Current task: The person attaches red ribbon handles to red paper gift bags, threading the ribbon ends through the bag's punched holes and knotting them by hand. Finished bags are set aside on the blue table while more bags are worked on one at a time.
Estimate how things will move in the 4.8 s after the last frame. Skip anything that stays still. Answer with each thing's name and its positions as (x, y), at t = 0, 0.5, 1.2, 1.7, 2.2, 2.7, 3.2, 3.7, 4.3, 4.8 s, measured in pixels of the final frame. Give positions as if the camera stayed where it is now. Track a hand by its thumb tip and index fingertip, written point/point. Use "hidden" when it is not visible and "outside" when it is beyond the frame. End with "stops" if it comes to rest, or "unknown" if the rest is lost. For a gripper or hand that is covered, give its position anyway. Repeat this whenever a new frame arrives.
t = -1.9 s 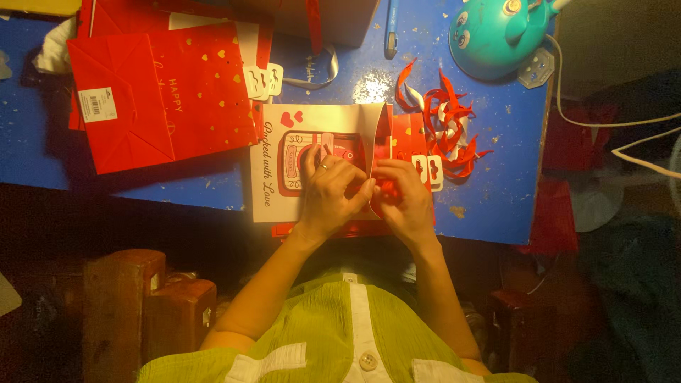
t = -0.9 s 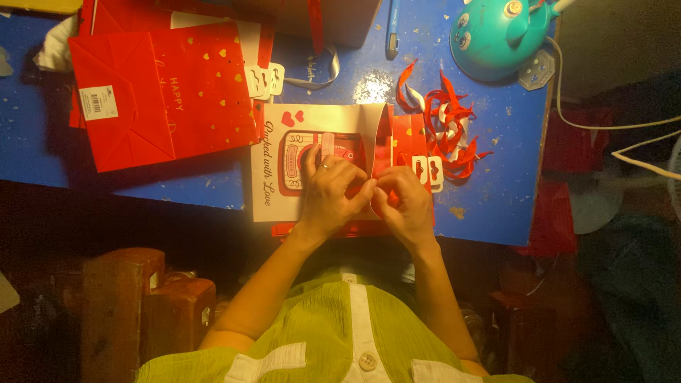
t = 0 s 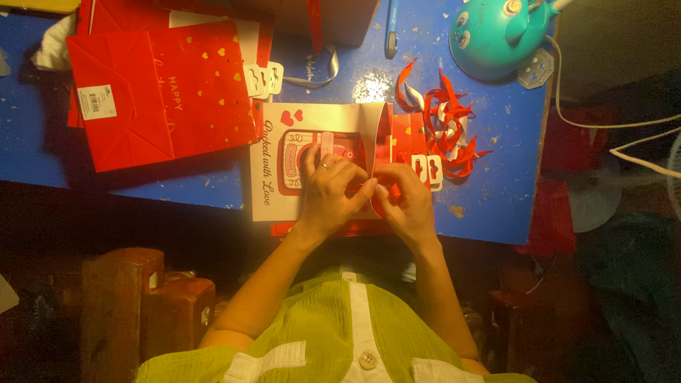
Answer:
white and red 'Packed with Love' gift bag: (319, 162) (320, 161) (320, 160) (321, 160) (322, 160) (323, 160) (323, 160) (322, 160) (324, 159) (333, 166)
red ribbon handle: (383, 187) (385, 186) (377, 184) (376, 184) (375, 185) (375, 185) (380, 188) (381, 184) (445, 137) hidden
left hand: (375, 181)/(363, 181) (374, 183)/(366, 180) (369, 188)/(368, 181) (369, 190)/(369, 181) (369, 193)/(369, 185) (369, 194)/(367, 185) (372, 190)/(361, 184) (381, 185)/(366, 169) (368, 179)/(362, 165) (378, 199)/(373, 182)
right hand: (379, 186)/(380, 174) (383, 188)/(384, 181) (388, 188)/(383, 176) (393, 189)/(384, 175) (389, 190)/(381, 176) (387, 191)/(380, 177) (383, 193)/(379, 180) (387, 185)/(383, 176) (430, 152)/(443, 127) (403, 170)/(403, 163)

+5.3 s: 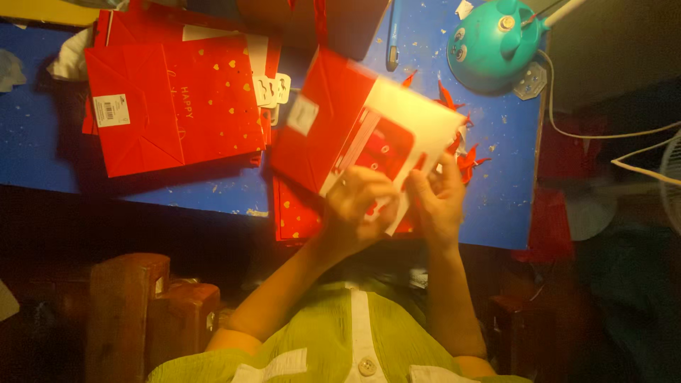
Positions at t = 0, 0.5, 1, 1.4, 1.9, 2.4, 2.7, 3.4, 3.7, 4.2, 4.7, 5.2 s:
white and red 'Packed with Love' gift bag: (364, 141) (337, 155) (335, 158) stops
red ribbon handle: (417, 165) (384, 170) (383, 169) (375, 175) (371, 179) (373, 181) (370, 188) (367, 194) (367, 187) (366, 180) (364, 178) (353, 169)
left hand: (395, 197)/(394, 191) (380, 178)/(378, 155) (384, 166)/(376, 158) (375, 165)/(371, 165) (366, 167)/(367, 170) (372, 170)/(375, 168) (377, 172)/(378, 167) (374, 169)/(374, 166) (370, 161)/(370, 157) (365, 158)/(363, 154) stops
right hand: (413, 172)/(420, 153) (396, 165)/(395, 151) (386, 175)/(389, 176) (383, 176)/(383, 174) (395, 177)/(391, 170) (386, 173)/(388, 157) (387, 173)/(387, 166) (385, 174)/(384, 168) (391, 176)/(389, 169) (386, 173)/(384, 169) stops

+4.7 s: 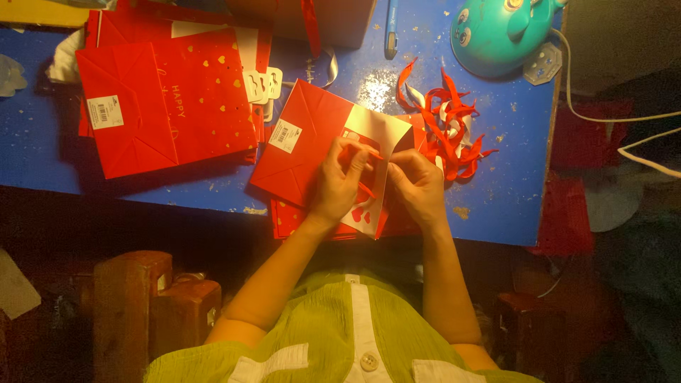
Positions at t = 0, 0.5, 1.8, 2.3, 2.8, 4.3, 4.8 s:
red ribbon handle: (365, 172) (353, 163) (338, 152) (340, 154) (346, 182) (302, 116) (298, 112)
left hand: (367, 151)/(366, 150) (364, 148)/(363, 149) (372, 159)/(370, 150) (372, 158)/(374, 156) (378, 176)/(374, 165) (397, 210)/(371, 186) (373, 180)/(359, 175)
right hand: (388, 166)/(387, 164) (385, 168)/(383, 163) (389, 167)/(386, 160) (392, 164)/(391, 158) (393, 166)/(391, 161) (409, 156)/(406, 147) (380, 177)/(378, 165)

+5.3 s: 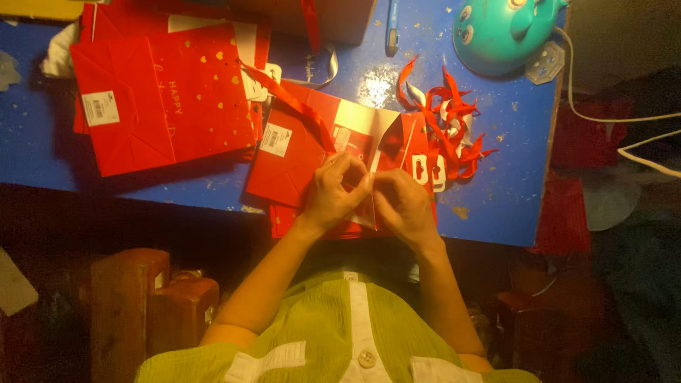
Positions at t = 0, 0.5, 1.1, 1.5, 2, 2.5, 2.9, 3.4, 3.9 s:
red ribbon handle: (300, 110) (301, 118) (305, 122) (307, 127) (313, 132) (315, 136) (317, 139) (324, 146) (387, 183)
right hand: (376, 190)/(375, 178) (383, 191)/(383, 178) (381, 193)/(380, 180) (387, 186)/(388, 175) (387, 185)/(389, 178) (387, 184)/(388, 178) (384, 187)/(384, 180) (386, 187)/(386, 180) (393, 184)/(393, 179)

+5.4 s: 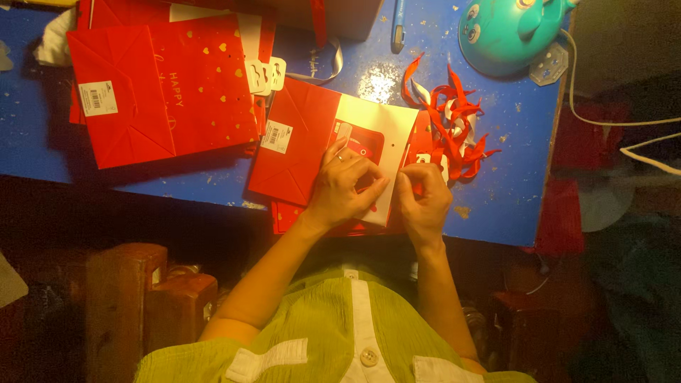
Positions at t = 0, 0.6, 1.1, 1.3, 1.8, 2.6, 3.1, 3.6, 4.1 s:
white and red 'Packed with Love' gift bag: (331, 152) (330, 151) (330, 151) (331, 151) (330, 150) (329, 150) (329, 149) (332, 150) (370, 152)
red ribbon handle: (396, 181) (388, 183) (390, 185) (391, 185) (391, 185) (392, 185) (441, 138) (458, 127) hidden
left hand: (385, 182)/(375, 179) (385, 184)/(374, 180) (387, 186)/(378, 179) (386, 189)/(376, 181) (381, 186)/(374, 180) (388, 189)/(372, 178) (383, 181)/(375, 165) (374, 173)/(376, 148) (401, 204)/(402, 173)
right hand: (397, 176)/(401, 171) (388, 187)/(389, 176) (389, 192)/(389, 176) (390, 184)/(390, 176) (391, 187)/(389, 176) (393, 190)/(388, 173) (435, 160)/(428, 150) (453, 149)/(464, 125) (429, 185)/(467, 134)

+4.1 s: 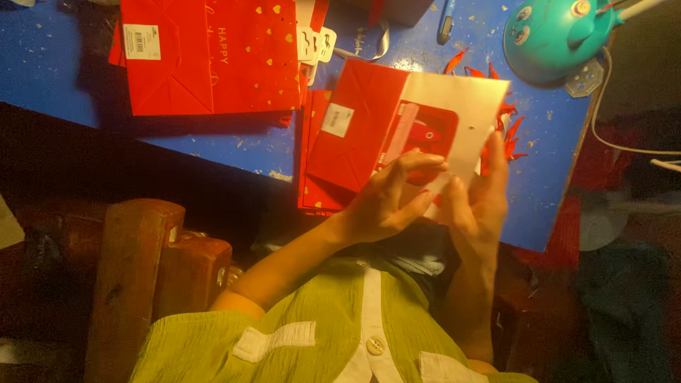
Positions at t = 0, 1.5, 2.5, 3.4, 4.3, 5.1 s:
white and red 'Packed with Love' gift bag: (404, 138) (243, 44) stops
red Valentine gift bag with gold hearts: (372, 160) (361, 151) (342, 153) (342, 156) (333, 161) (333, 161)
red ribbon handle: hidden (415, 158) (391, 155) (384, 163) (379, 163) (380, 167)
left hand: (426, 194)/(434, 162) (404, 155)/(408, 146) (388, 167)/(378, 166) (391, 173)/(396, 145) (377, 158)/(376, 154) (388, 161)/(388, 147)
right hand: (454, 179)/(498, 134) (421, 171)/(432, 153) (411, 168)/(415, 148) (411, 161)/(410, 168) (393, 174)/(398, 161) (396, 174)/(400, 161)

